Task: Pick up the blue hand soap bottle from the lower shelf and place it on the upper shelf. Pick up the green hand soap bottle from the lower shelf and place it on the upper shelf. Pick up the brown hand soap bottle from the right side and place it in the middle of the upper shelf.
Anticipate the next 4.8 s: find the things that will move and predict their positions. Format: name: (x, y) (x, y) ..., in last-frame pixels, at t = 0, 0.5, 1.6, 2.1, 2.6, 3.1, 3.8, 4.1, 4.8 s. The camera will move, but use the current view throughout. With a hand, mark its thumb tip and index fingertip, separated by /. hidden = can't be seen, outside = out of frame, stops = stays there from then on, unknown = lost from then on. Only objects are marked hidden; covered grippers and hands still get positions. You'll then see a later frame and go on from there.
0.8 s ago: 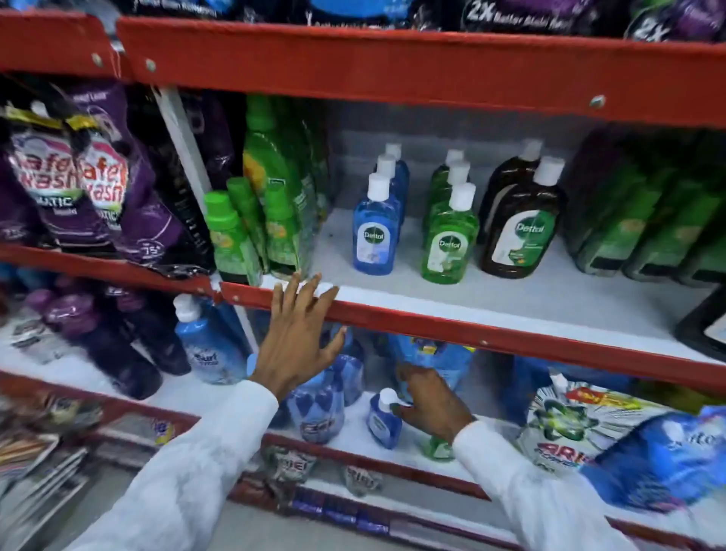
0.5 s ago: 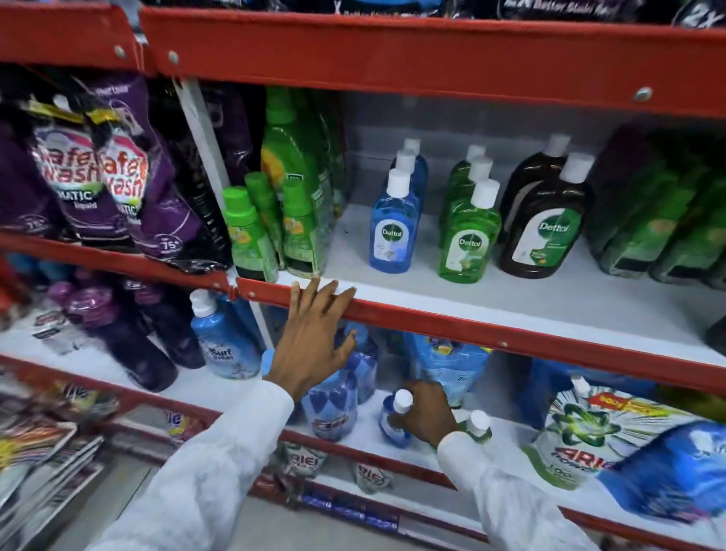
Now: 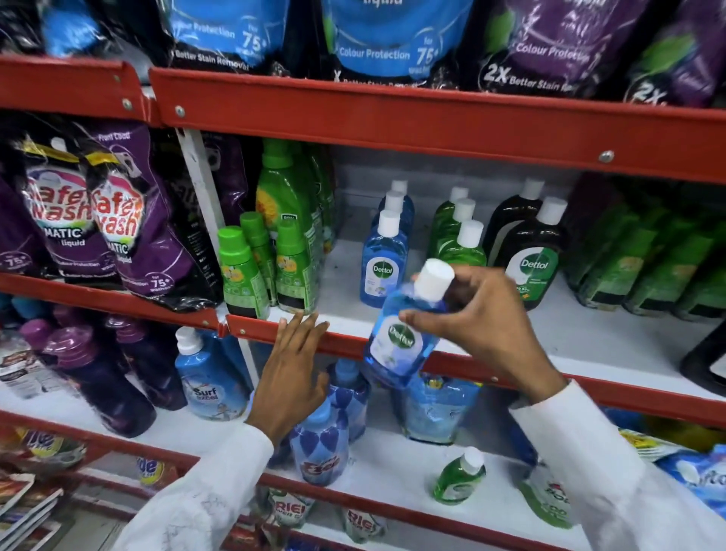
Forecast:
blue Dettol bottle: (405, 329) (374, 286) stops
green Dettol bottle: (459, 478) (459, 478) (464, 478) (517, 336) (458, 300) (446, 296) stops
large brown Dettol bottle: (710, 361) (710, 361) (710, 361) (710, 361) (710, 361) (710, 361) outside (605, 290) (551, 305)
left hand: (323, 372)/(324, 321) (319, 371)/(323, 315) (405, 392)/(412, 339) (407, 392)/(412, 340) (408, 387)/(417, 336) (452, 398)/(449, 351) (483, 399)/(473, 356) (476, 403)/(472, 356) (523, 356)/(509, 321)
right hand: (401, 325)/(413, 290) (365, 277)/(378, 245) (477, 486)/(466, 460) (536, 334)/(538, 292) (456, 290)/(467, 253) (546, 315)/(571, 283) (674, 327)/outside (531, 305)/(613, 298) (552, 357)/(566, 325)

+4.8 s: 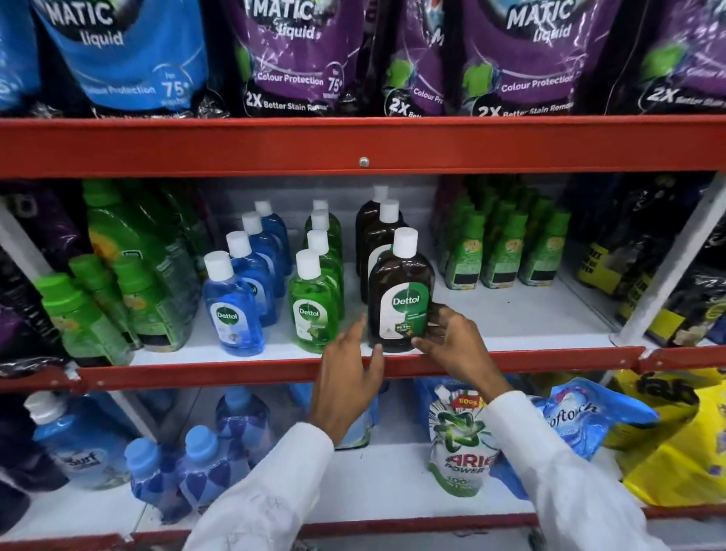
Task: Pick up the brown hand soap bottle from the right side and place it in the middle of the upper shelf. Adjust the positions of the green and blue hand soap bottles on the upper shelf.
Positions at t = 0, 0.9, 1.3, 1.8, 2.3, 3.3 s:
left hand: (379, 347)/(367, 318) (326, 341)/(325, 325) (299, 335)/(297, 312) (314, 333)/(307, 315) (269, 338)/(273, 321) (239, 341)/(231, 326)
right hand: (413, 343)/(423, 311) (418, 321)/(436, 309) (338, 335)/(336, 315) (349, 332)/(348, 313) (345, 332)/(354, 312) (266, 334)/(267, 326)

